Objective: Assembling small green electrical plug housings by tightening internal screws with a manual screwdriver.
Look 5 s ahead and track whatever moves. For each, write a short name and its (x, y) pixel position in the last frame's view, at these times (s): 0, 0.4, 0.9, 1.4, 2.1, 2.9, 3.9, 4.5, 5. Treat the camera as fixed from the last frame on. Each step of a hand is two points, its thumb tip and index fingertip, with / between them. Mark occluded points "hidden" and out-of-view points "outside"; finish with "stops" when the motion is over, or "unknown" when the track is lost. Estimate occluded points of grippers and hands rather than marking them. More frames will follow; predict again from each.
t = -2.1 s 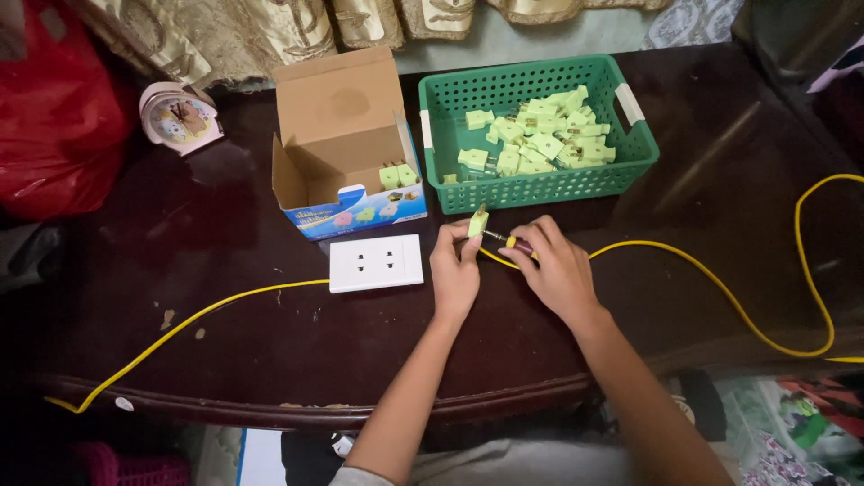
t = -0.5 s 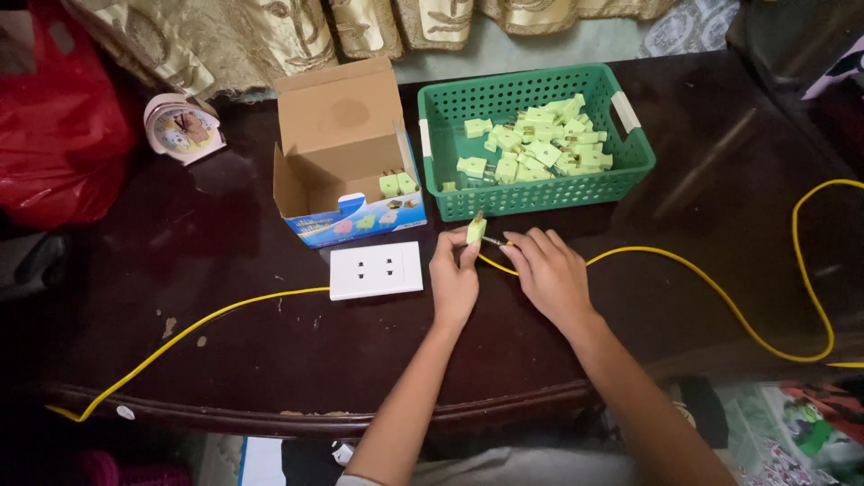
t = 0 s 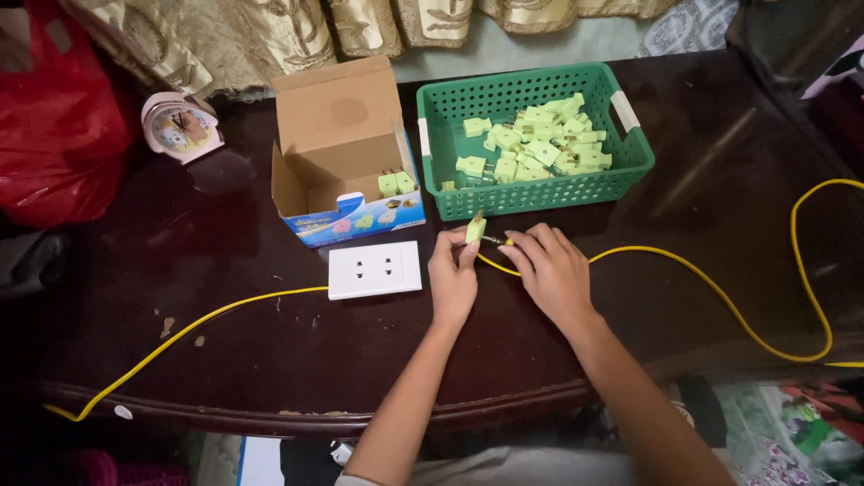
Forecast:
right hand: (504, 248)/(509, 240) (501, 253)/(507, 240) (499, 252)/(508, 232) (503, 247)/(508, 239) (503, 252)/(508, 240) (502, 250)/(507, 242) (506, 248)/(509, 251) (515, 239)/(527, 283) (510, 255)/(516, 239)

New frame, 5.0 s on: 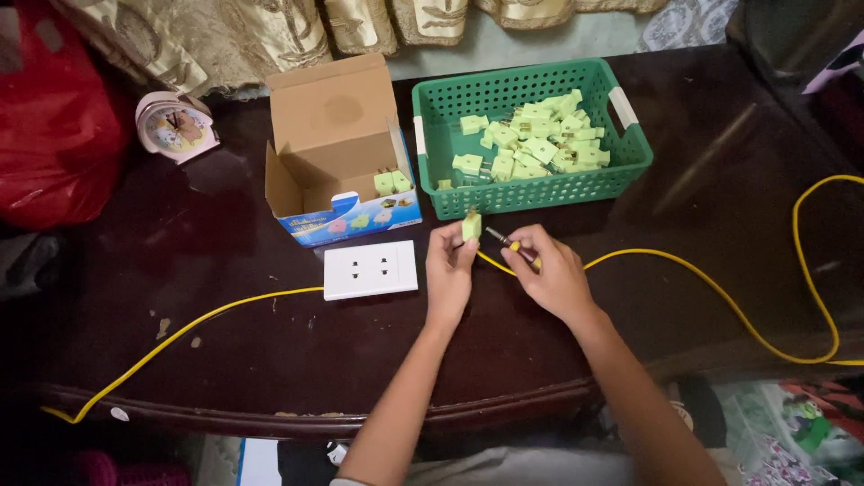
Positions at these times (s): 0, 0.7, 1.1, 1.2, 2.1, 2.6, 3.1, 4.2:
light green electrical plug: (471, 227) (459, 230) (459, 249) (459, 258) (397, 254) (379, 255) stops
maroon and yellow screwdriver: (521, 251) (544, 244) stops
yellow plug cable: (699, 274) (702, 273) (695, 258) (693, 259) (655, 260) (631, 268) stops
left hand: (474, 239)/(467, 227) (479, 237)/(454, 215) (471, 261)/(442, 219) (466, 271)/(437, 226) (403, 292)/(341, 249) stops
right hand: (509, 255)/(514, 238) (488, 267)/(492, 270) (482, 255)/(468, 244) (476, 255)/(462, 243) (393, 260)/(396, 247) (375, 269)/(380, 250) (377, 272)/(389, 256) (372, 264)/(376, 247)

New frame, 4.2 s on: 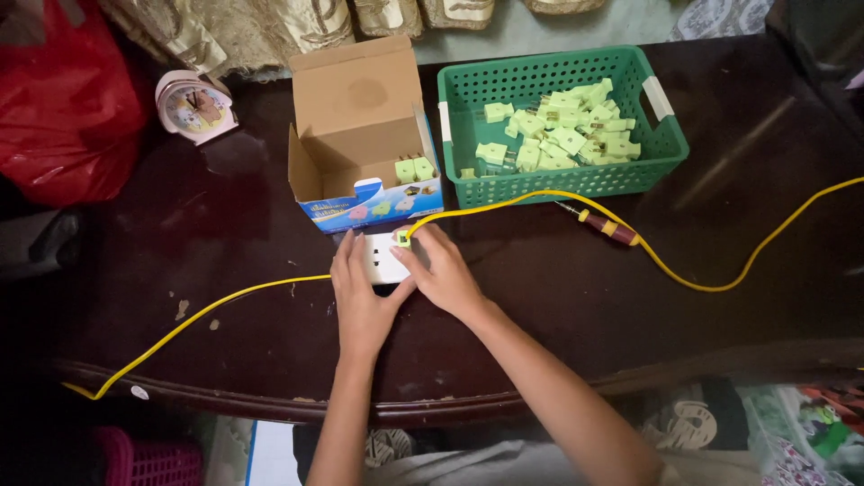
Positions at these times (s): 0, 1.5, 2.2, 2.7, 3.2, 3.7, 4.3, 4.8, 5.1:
light green electrical plug: (402, 239) (403, 237) (402, 241) (406, 248) (403, 245) (403, 242) (403, 244) (415, 231) (421, 232)
right hand: (392, 250)/(396, 233) (393, 247)/(400, 232) (394, 254)/(400, 239) (403, 242)/(403, 223) (398, 262)/(406, 240) (396, 254)/(400, 232) (390, 252)/(399, 232) (406, 238)/(411, 223) (414, 241)/(421, 227)

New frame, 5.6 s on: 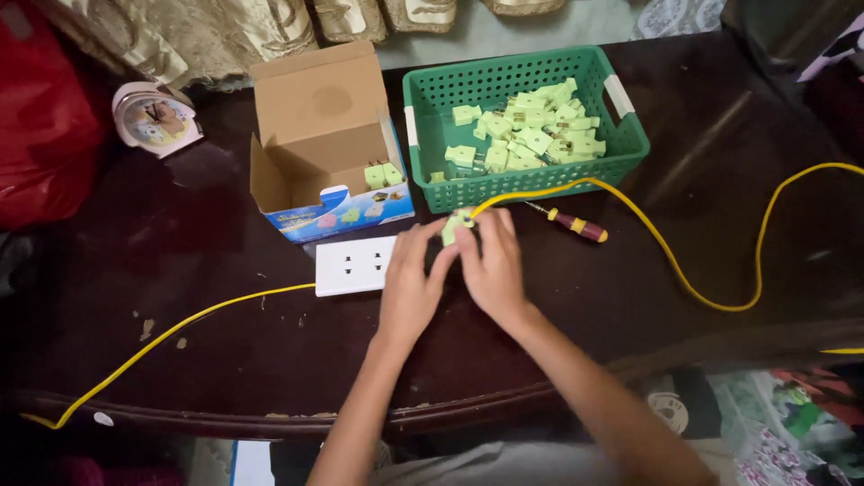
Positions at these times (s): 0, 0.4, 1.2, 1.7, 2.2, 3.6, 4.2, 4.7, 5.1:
light green electrical plug: (458, 227) (486, 209) (492, 238) stops
maroon and yellow screwdriver: (570, 223) (564, 220) (521, 199) (509, 208) stops
yellow plug cable: (672, 259) (690, 250) (702, 245) stops
left hand: (458, 251)/(445, 219) (494, 226)/(478, 208) (497, 249)/(490, 226) stops
right hand: (458, 227)/(460, 217) (551, 225)/(566, 207) (533, 172)/(534, 176) (514, 185)/(512, 177) (503, 192)/(512, 168) (523, 178)/(522, 178) (529, 176)/(506, 162) (526, 179)/(508, 167) (517, 184)/(517, 180)

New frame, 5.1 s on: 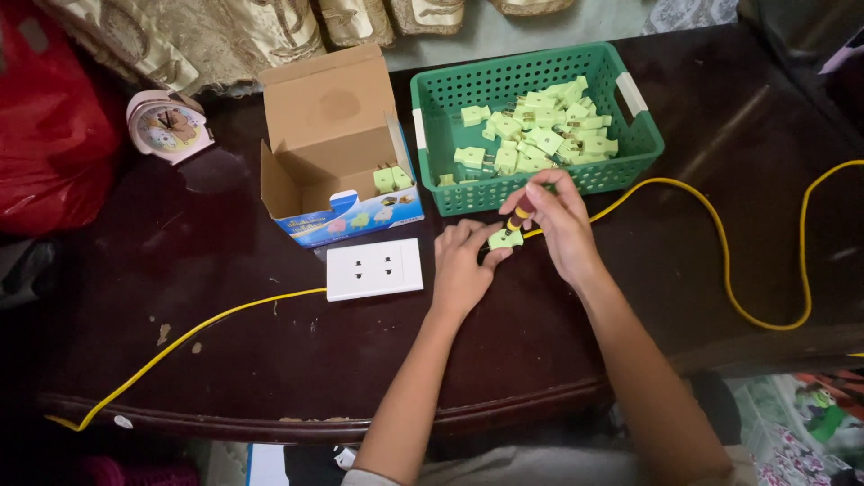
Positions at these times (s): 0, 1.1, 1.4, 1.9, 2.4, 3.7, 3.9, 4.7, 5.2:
right hand: (534, 185)/(533, 181) (534, 189)/(526, 176) (525, 190)/(523, 195) (540, 182)/(509, 175) (528, 188)/(518, 188) (529, 193)/(518, 197) (534, 189)/(513, 195) (541, 202)/(532, 201) (542, 203)/(541, 194)

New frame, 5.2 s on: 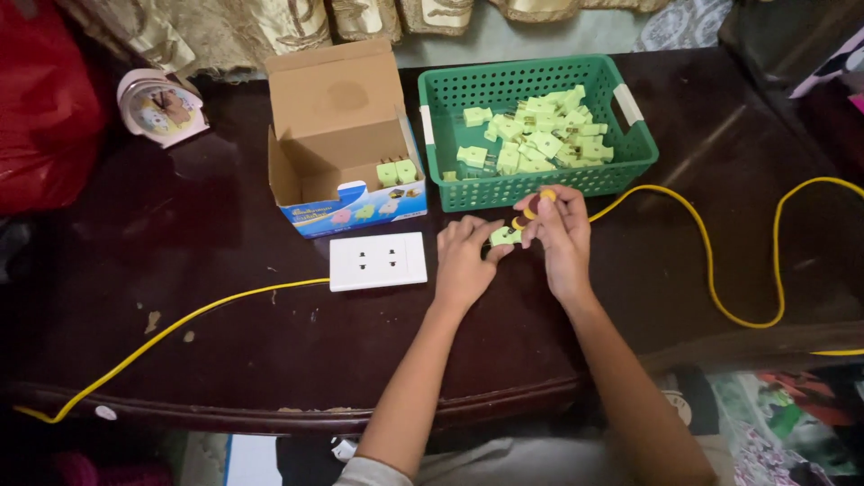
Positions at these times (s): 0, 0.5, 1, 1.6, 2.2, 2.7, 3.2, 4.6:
right hand: (546, 198)/(544, 190) (554, 193)/(530, 184) (549, 197)/(536, 196) (551, 196)/(539, 193) (558, 193)/(534, 186) (562, 191)/(528, 187) (554, 196)/(537, 204) (555, 194)/(532, 183)

